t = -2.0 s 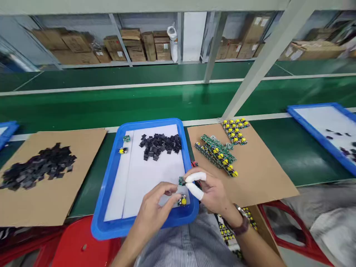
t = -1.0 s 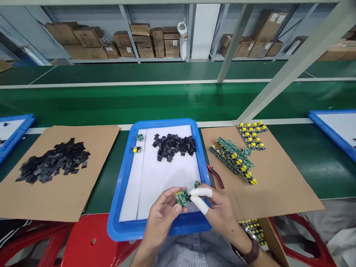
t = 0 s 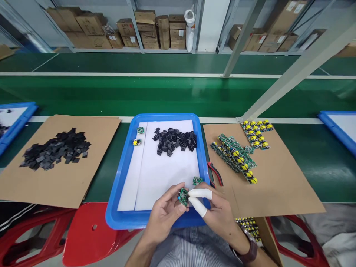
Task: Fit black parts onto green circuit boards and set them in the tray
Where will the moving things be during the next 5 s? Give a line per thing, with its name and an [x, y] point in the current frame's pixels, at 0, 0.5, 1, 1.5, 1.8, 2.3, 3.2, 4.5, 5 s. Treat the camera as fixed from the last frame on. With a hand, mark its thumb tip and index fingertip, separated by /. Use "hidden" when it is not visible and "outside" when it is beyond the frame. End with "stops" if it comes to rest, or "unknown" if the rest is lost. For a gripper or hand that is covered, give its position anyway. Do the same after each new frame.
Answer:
small green circuit board with yellow component: [184, 197] [185, 195] [186, 197] [186, 198] [187, 198] [187, 196] [185, 197] [179, 196] [133, 137]
small black square part: [188, 195] hidden hidden hidden hidden hidden [187, 193] [179, 193] hidden
left hand: [184, 206]/[184, 184] [187, 202]/[186, 187] [189, 203]/[189, 189] [190, 204]/[190, 190] [191, 204]/[191, 190] [192, 204]/[191, 186] [189, 202]/[186, 187] [181, 199]/[182, 186] [138, 134]/[136, 131]
right hand: [193, 200]/[189, 196] [194, 200]/[188, 196] [194, 198]/[190, 197] [194, 199]/[192, 202] [196, 200]/[193, 203] [193, 198]/[189, 197] [190, 199]/[189, 195] [190, 209]/[182, 197] [206, 195]/[200, 187]

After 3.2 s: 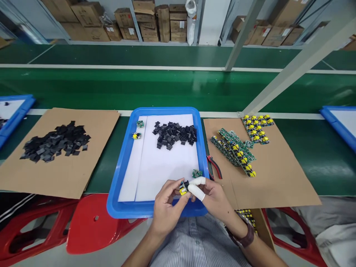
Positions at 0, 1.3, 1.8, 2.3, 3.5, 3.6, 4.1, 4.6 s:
small green circuit board with yellow component: [184, 189] [179, 188] [133, 130] stops
small green circuit board with yellow component: [197, 174] [197, 174] [197, 174] [197, 174] [175, 187] [174, 185] [169, 180] [166, 179]
small black square part: [186, 185] [178, 185] hidden hidden hidden hidden hidden hidden
left hand: [188, 193]/[185, 179] [180, 191]/[181, 178] [137, 128]/[136, 124] [133, 142]/[135, 131] [169, 194]/[177, 180] [169, 193]/[175, 178] [168, 186]/[169, 172] [163, 183]/[165, 170]
right hand: [188, 191]/[188, 187] [189, 200]/[181, 188] [205, 187]/[199, 179] [202, 186]/[197, 176] [197, 157]/[190, 160] [200, 159]/[191, 162] [191, 156]/[183, 157] [184, 162]/[176, 161]

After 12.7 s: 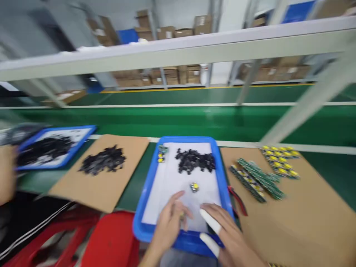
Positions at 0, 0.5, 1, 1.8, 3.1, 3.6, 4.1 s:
bunch of green and yellow circuit boards: [183, 218] [193, 224] [204, 230] [205, 216] hidden [206, 209] [207, 213]
left hand: [182, 198]/[185, 193] [198, 214]/[208, 206] [190, 205]/[208, 210] [207, 216]/[203, 186] unknown

